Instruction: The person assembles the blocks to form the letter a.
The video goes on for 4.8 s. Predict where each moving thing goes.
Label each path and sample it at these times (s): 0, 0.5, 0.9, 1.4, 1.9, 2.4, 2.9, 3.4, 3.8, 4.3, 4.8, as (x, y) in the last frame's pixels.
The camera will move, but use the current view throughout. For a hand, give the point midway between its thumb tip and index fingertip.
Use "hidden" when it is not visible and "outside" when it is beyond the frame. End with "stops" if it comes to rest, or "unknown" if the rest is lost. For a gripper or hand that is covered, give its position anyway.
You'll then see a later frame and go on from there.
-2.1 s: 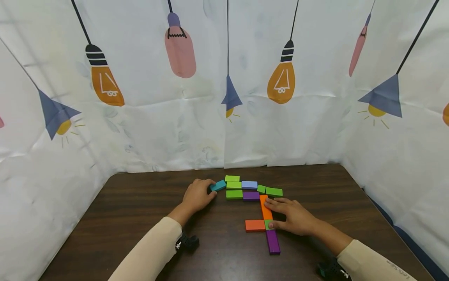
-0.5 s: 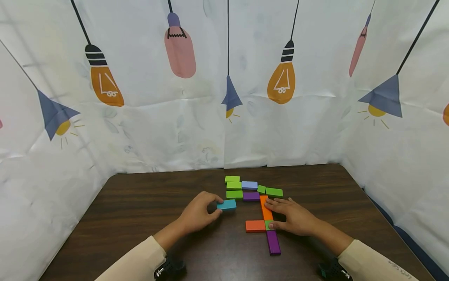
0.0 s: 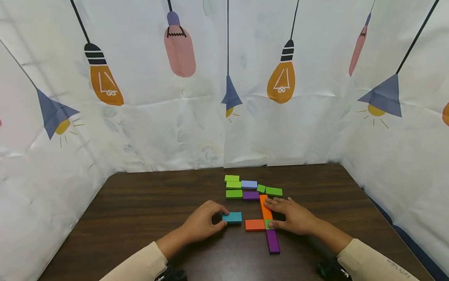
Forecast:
lime green block: (234, 185) (234, 185) (234, 185) (234, 185) (234, 185) (234, 185) (234, 185) (234, 184) (228, 184) (216, 186) (211, 189)
left hand: (220, 222) (222, 227) (223, 229) (224, 231) (224, 231) (224, 218) (223, 197) (225, 194) (220, 192) (209, 191) (203, 195)

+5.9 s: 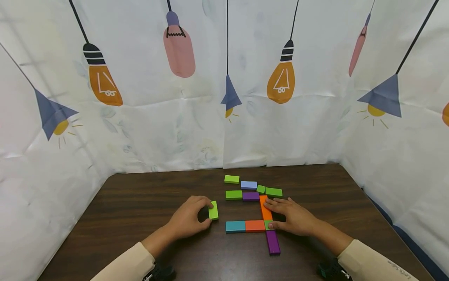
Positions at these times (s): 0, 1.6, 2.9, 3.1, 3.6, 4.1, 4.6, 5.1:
lime green block: (213, 210) (222, 238) stops
lime green block: (232, 179) (232, 179) (232, 179) (232, 179) (232, 179) (231, 179) (225, 181) (219, 186)
left hand: (204, 216) (212, 245) (217, 203) (221, 198) (225, 190) (226, 189) (219, 189) (211, 193)

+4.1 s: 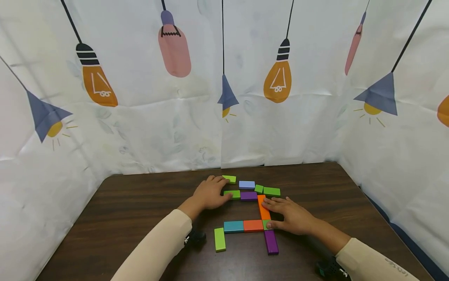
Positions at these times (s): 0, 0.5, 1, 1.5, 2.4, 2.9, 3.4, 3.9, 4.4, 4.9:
lime green block: (229, 179) (223, 181) (217, 186) (213, 193) (212, 210) (217, 225) (221, 243) (225, 257) (225, 264) (226, 267)
left hand: (224, 189) (216, 190) (208, 193) (206, 199) (204, 217) (209, 234) (214, 252) (218, 266) (219, 273) (219, 276)

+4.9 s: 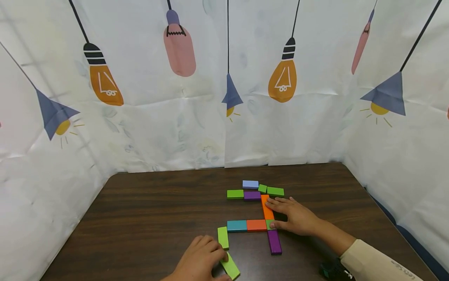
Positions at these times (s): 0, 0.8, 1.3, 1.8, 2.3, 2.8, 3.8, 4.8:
green rectangular block: (276, 191) (276, 191) (276, 191) (276, 191) (276, 191) (276, 191) (279, 191) (274, 212)
left hand: (223, 274) (222, 265) (223, 265) (224, 273) (222, 279) (222, 279) unknown

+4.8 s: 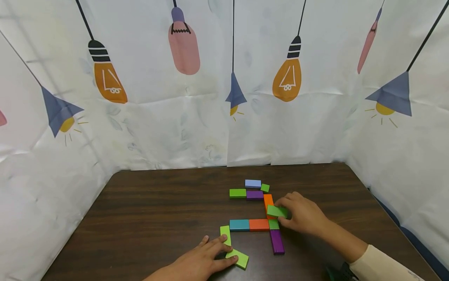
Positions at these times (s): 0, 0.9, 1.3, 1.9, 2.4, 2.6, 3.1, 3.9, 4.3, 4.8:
green rectangular block: (277, 212) (266, 243) (262, 253) (262, 261) stops
small green square block: (265, 187) (265, 187) (265, 187) (265, 187) (265, 187) (265, 187) (265, 187) (265, 188) (272, 188) (283, 191)
right hand: (272, 217) (259, 247) (256, 259) (254, 266) (253, 267) (253, 267) (256, 220) (265, 193) (270, 192) (279, 196)

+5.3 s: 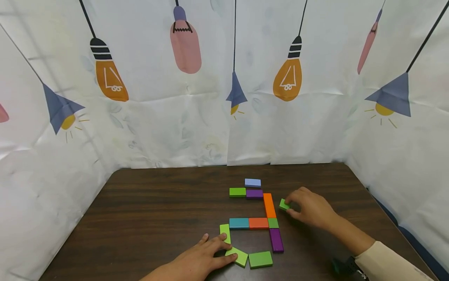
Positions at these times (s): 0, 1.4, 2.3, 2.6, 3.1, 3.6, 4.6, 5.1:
small green square block: (285, 205) (278, 253) (280, 260) stops
right hand: (282, 211) (276, 264) (276, 272) (277, 272) (272, 227) (264, 199) (252, 186) (255, 184)

